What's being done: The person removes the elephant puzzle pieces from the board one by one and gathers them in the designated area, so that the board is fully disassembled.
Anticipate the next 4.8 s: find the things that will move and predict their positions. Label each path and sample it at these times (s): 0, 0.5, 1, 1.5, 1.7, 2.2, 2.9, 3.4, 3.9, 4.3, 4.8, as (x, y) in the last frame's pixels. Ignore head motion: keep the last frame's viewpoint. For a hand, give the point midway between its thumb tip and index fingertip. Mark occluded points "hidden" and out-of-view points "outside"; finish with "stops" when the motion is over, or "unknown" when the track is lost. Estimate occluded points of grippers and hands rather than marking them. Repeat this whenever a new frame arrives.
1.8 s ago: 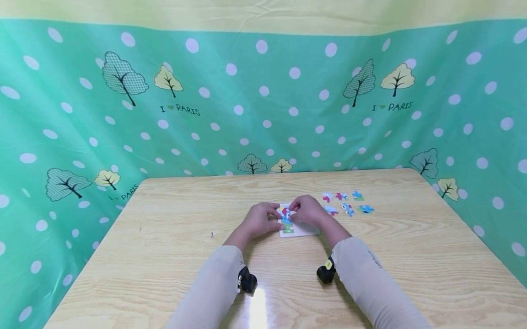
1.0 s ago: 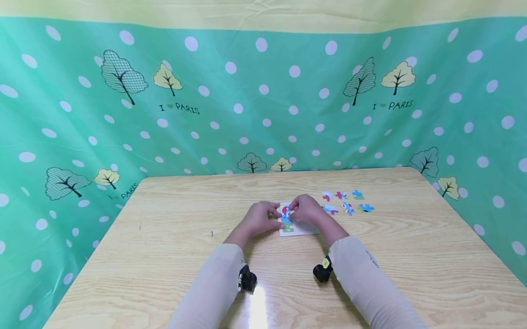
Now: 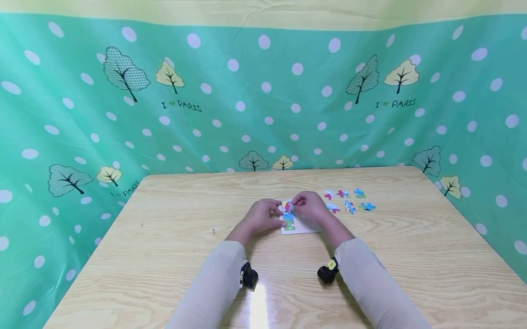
red and yellow puzzle piece: (287, 207) (292, 209) (300, 208) (309, 209) (314, 210) (326, 213) (333, 219) stops
right hand: (290, 207) (295, 210) (302, 210) (312, 212) (318, 213) (329, 217) (337, 223) (340, 224) (340, 226) (341, 219) (336, 210)

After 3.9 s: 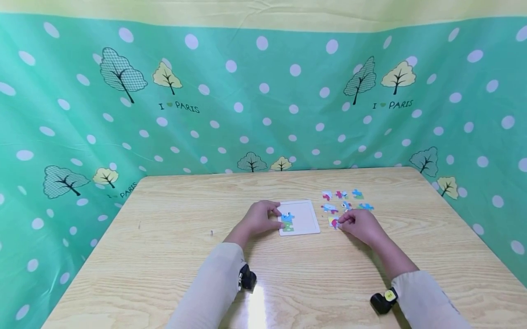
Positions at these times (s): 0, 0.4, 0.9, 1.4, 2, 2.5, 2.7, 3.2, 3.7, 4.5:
right hand: (338, 226) (339, 220) (334, 211) (322, 207) (300, 208) (289, 210) (287, 212) stops

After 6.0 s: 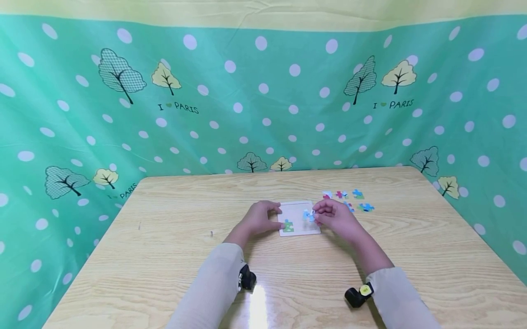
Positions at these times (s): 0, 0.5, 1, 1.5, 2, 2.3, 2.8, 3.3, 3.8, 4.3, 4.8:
light blue puzzle piece: (309, 216) (320, 215) (334, 214) (347, 213) (354, 218) (356, 221) stops
right hand: (312, 215) (323, 214) (339, 215) (352, 213) (359, 216) (361, 219) (357, 224) (357, 226) (355, 226) (354, 224) (353, 216)

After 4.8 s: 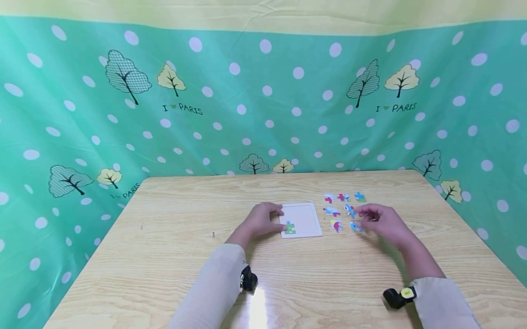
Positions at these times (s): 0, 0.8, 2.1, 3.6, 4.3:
right hand: (355, 218) (344, 211) (313, 213) (288, 228) (289, 229)

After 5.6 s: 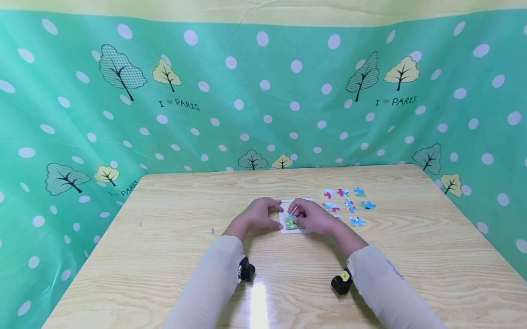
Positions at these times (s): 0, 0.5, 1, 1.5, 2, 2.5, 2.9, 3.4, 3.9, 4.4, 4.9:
green puzzle piece: (291, 222) (294, 223) (300, 224) (308, 222) (320, 221) (335, 218) (346, 217) (360, 217) (371, 216) (375, 219) (374, 221)
right hand: (290, 218) (293, 218) (300, 219) (308, 219) (320, 217) (336, 214) (346, 212) (361, 211) (373, 211) (377, 215) (376, 217)

